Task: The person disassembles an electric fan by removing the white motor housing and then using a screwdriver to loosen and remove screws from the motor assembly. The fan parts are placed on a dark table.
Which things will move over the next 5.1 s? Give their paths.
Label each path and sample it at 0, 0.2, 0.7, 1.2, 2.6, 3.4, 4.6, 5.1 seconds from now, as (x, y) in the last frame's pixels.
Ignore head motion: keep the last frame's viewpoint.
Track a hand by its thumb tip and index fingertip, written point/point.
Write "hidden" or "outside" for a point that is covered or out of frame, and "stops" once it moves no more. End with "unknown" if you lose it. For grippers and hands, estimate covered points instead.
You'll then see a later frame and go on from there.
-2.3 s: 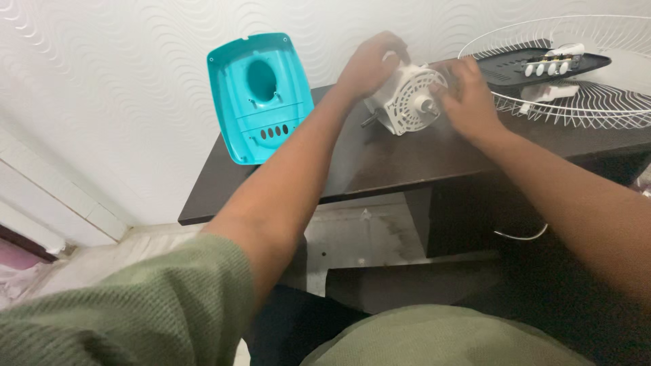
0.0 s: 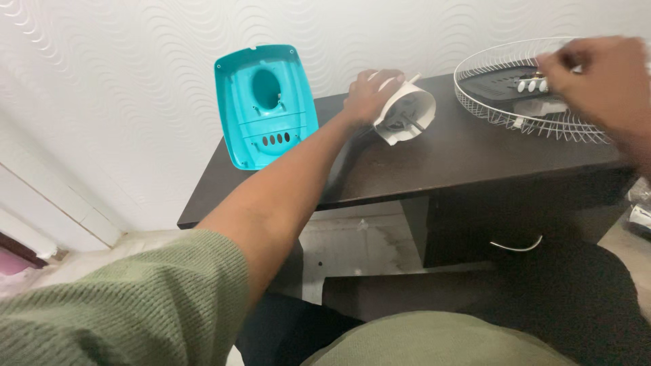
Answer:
white motor housing: (403, 110) (404, 116) (407, 115) (408, 118) (408, 111) (409, 111) (419, 119) (414, 116)
metal fan motor: (404, 116) (412, 122) (403, 141) (413, 146) (425, 139) (420, 136) (435, 142) (439, 136)
yellow-handled screwdriver: hidden hidden (457, 110) (466, 108) (473, 103) (487, 98) hidden (479, 101)
left hand: (402, 82)/(400, 75) (402, 90)/(392, 83) (386, 97)/(381, 85) (394, 105)/(374, 95) (406, 116)/(370, 72) (397, 106)/(375, 82) (404, 125)/(382, 82) (393, 110)/(373, 83)
right hand: (514, 83)/(528, 82) (435, 131)/(443, 120) (436, 121)/(436, 127) (446, 118)/(445, 117) (450, 118)/(447, 109) (458, 111)/(453, 109) (449, 131)/(443, 116) (459, 117)/(454, 111)

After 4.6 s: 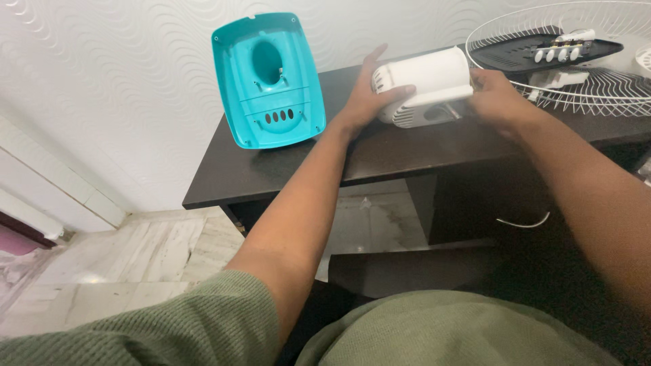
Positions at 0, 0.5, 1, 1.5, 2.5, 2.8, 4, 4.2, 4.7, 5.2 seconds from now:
white motor housing: (424, 86) (419, 84) (416, 86) (408, 85) (396, 69) (386, 45) (373, 48) (370, 58) (383, 55) (388, 56)
metal fan motor: (441, 111) (445, 104) (462, 98) (470, 88) (477, 75) (462, 75) (402, 105) stops
yellow-handled screwdriver: hidden (488, 64) (511, 59) (524, 56) (539, 48) (527, 54) hidden hidden hidden hidden
left hand: (408, 94)/(383, 47) (397, 77)/(374, 48) (392, 71)/(377, 49) (383, 67)/(368, 50) (373, 57)/(354, 41) (359, 49)/(336, 32) (323, 42)/(363, 34) (328, 42)/(370, 36) (339, 41)/(374, 35) (346, 43)/(374, 40)
right hand: (455, 99)/(449, 83) (467, 83)/(461, 77) (485, 66)/(476, 63) (502, 61)/(495, 55) (523, 46)/(522, 29) (509, 58)/(508, 34) (413, 26)/(422, 24) (402, 58)/(405, 44) (378, 58)/(370, 44) (426, 65)/(430, 40)

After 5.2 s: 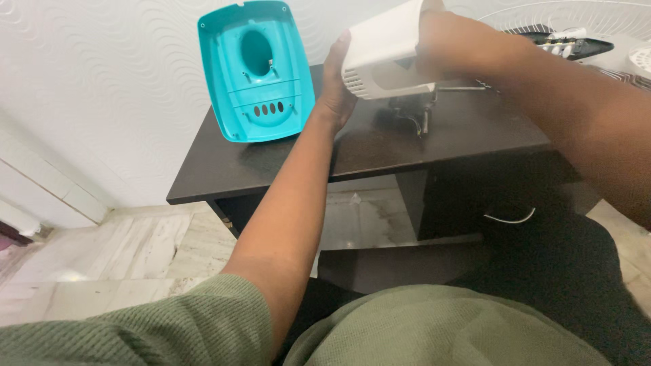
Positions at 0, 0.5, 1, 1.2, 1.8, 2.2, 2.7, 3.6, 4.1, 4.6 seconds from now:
white motor housing: (387, 53) (392, 55) (396, 51) (399, 51) (399, 60) (408, 48) (378, 43) (380, 49) (405, 16) (377, 34)
left hand: (344, 37)/(372, 36) (351, 36)/(372, 36) (352, 35)/(369, 37) (354, 36)/(369, 33) (348, 34)/(375, 26) (360, 47)/(371, 27) (332, 34)/(367, 25) (322, 34)/(368, 28) (366, 44)/outside (337, 45)/(340, 24)
right hand: (424, 63)/(429, 38) (393, 90)/(418, 53) (395, 84)/(412, 43) (395, 85)/(393, 57) (393, 73)/(380, 54) (393, 69)/(387, 41) (404, 46)/(413, 31) (379, 63)/(366, 39) (386, 43)/(368, 20) (394, 65)/(380, 18)

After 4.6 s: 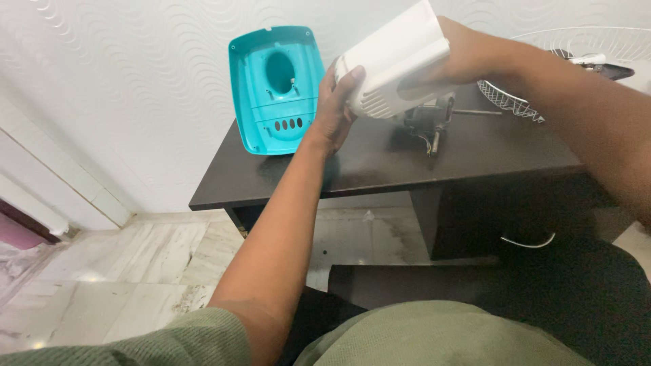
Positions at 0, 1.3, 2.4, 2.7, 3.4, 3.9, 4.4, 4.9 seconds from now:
white motor housing: (395, 61) (393, 44) (382, 75) (382, 88) (377, 114) (388, 126) (388, 120) (380, 111)
yellow-handled screwdriver: hidden hidden (425, 48) (428, 60) (393, 80) (372, 92) (367, 96) (365, 49)
left hand: (358, 71)/(361, 51) (390, 104)/(358, 42) (369, 92)/(351, 69) (370, 106)/(352, 84) (385, 162)/(348, 87) (387, 164)/(341, 77) (388, 162)/(340, 80) (394, 151)/(330, 78)
right hand: (410, 88)/(397, 47) (435, 5)/(434, 13) (397, 72)/(402, 58) (399, 88)/(404, 71) (404, 118)/(405, 106) (386, 111)/(380, 101) (394, 127)/(389, 112) (394, 77)/(383, 77)

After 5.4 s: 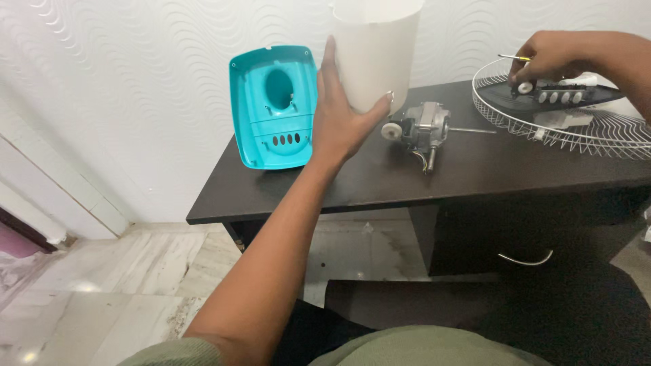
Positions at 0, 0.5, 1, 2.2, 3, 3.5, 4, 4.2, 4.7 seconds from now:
white motor housing: (374, 51) (376, 56) (411, 46) (536, 62) (520, 71) stops
metal fan motor: (423, 126) (423, 126) (423, 126) (420, 141) (421, 139) (411, 125) (407, 121) (405, 113) (396, 111)
yellow-handled screwdriver: (519, 58) (514, 63) (456, 32) (569, 48) (448, 140) (421, 108) (429, 104) (435, 96) (441, 110)
left hand: (387, 102)/(325, 42) (376, 73)/(344, 59) (405, 50)/(360, 46) (438, 135)/(412, 118) (414, 130)/(415, 113) (404, 101)/(413, 103) (418, 141)/(407, 97) (418, 134)/(403, 97) (415, 122)/(398, 96)
right hand: (515, 83)/(520, 75) (503, 85)/(514, 77) (447, 55)/(458, 43) (543, 75)/(567, 41) (452, 151)/(449, 134) (424, 115)/(427, 115) (423, 110)/(427, 113) (427, 105)/(430, 107) (448, 101)/(431, 109)

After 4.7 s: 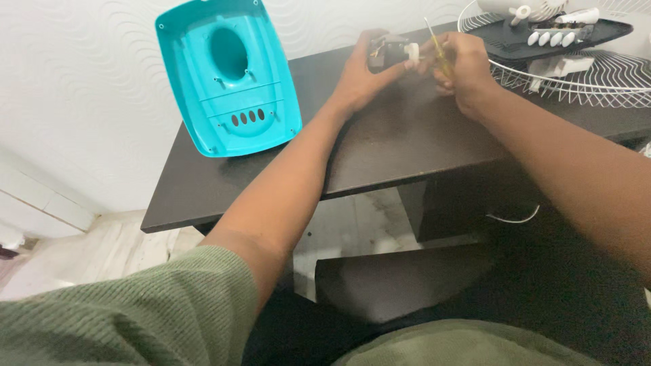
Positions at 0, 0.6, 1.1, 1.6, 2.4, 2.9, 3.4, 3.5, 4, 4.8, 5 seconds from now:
metal fan motor: (392, 55) (366, 48) (372, 51) (369, 51) (376, 50) (382, 51) (387, 49) (388, 49) (389, 51) (393, 52) (394, 51)
yellow-handled screwdriver: (439, 51) (426, 37) (436, 47) (425, 44) (433, 46) (424, 54) (425, 53) (426, 53) (426, 55) (421, 58) (423, 60)
left hand: (408, 69)/(385, 35) (341, 27)/(350, 28) (343, 35)/(366, 37) (344, 37)/(361, 30) (351, 33)/(365, 23) (360, 31)/(371, 24) (366, 32)/(378, 23) (366, 32)/(379, 23) (368, 34)/(381, 23) (377, 38)/(390, 26) (378, 37)/(390, 26)
right hand: (449, 38)/(427, 50) (434, 45)/(433, 38) (431, 47)/(426, 40) (420, 48)/(424, 38) (428, 45)/(426, 38) (418, 58)/(416, 46) (417, 56)/(415, 46) (418, 55)/(416, 44) (419, 60)/(418, 50) (424, 65)/(421, 45) (423, 62)/(426, 60)

